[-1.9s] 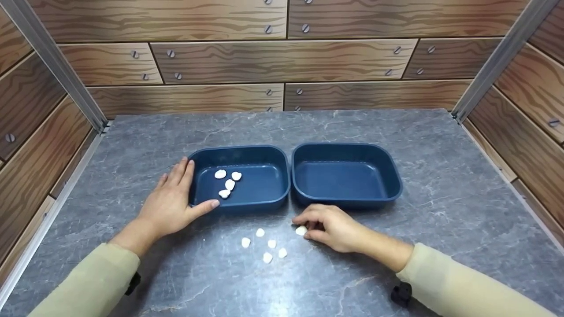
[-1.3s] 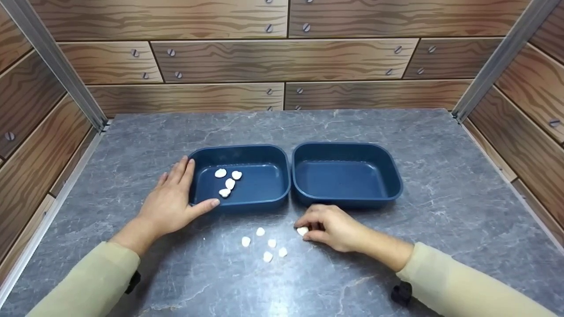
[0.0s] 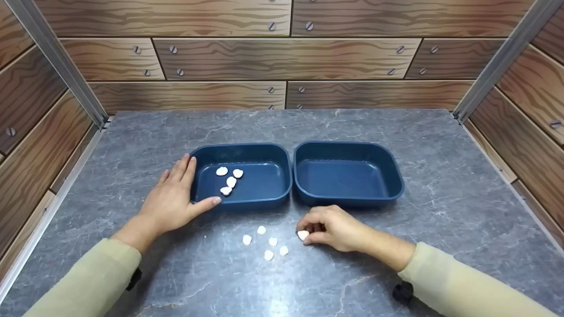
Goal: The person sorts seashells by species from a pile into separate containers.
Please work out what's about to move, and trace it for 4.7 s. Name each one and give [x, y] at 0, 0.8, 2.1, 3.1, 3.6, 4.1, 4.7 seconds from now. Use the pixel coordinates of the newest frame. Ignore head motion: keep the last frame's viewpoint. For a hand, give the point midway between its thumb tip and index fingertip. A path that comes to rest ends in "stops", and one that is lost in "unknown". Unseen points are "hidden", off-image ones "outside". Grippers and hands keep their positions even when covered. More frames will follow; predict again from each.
white seashell: [303, 235] [304, 236] [268, 175] [250, 162] [245, 168] [247, 183] [247, 183]
right hand: [308, 239] [310, 241] [276, 180] [258, 169] [253, 174] [257, 169] [303, 155]

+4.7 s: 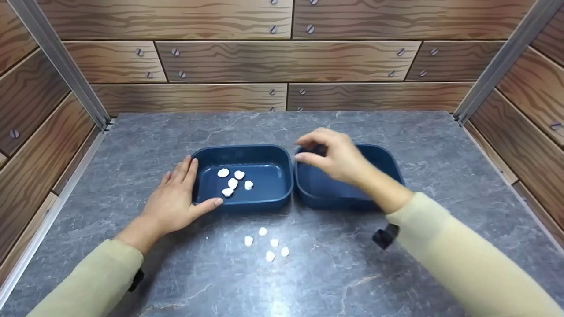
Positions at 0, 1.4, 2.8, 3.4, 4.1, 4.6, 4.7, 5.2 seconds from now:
right hand: [304, 156] [386, 177] stops

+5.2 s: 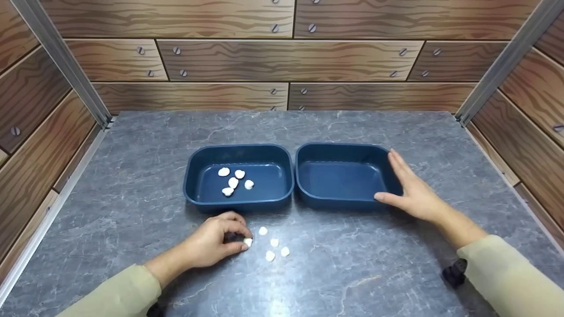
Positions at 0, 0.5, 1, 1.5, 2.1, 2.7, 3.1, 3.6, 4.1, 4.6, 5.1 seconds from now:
small white seashell: [248, 242] [247, 241] [246, 242] [262, 230] [299, 174] [323, 159] [327, 163] [325, 169] [345, 188] stops
left hand: [260, 245] [259, 245] [262, 247] [275, 232] [310, 182] [332, 165] [335, 168] [336, 169] [333, 163] [317, 186] [289, 228]

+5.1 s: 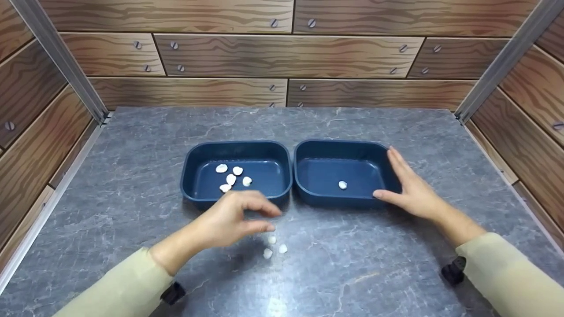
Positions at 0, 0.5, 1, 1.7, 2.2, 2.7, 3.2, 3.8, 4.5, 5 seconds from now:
left hand: [287, 225] [268, 236] [270, 236] [271, 234] [271, 236] stops

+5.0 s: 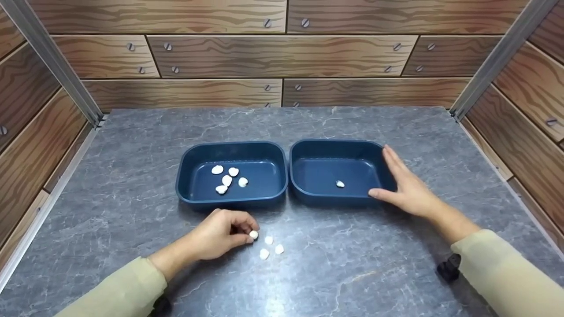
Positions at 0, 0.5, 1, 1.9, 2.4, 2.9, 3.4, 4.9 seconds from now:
small white seashell: [254, 234] [264, 223] [290, 182] [326, 154] [330, 161] [329, 170] [330, 175] [330, 175]
left hand: [265, 239] [274, 228] [300, 190] [334, 160] [339, 166] [339, 166] [340, 157] [290, 225]

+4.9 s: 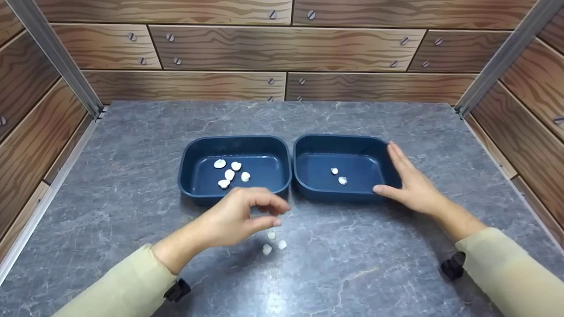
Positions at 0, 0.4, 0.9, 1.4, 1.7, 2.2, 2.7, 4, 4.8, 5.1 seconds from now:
left hand: [294, 220] [283, 234] [281, 236] [282, 236] [283, 237] [283, 238] [280, 238] [279, 238] [280, 238] [282, 235]

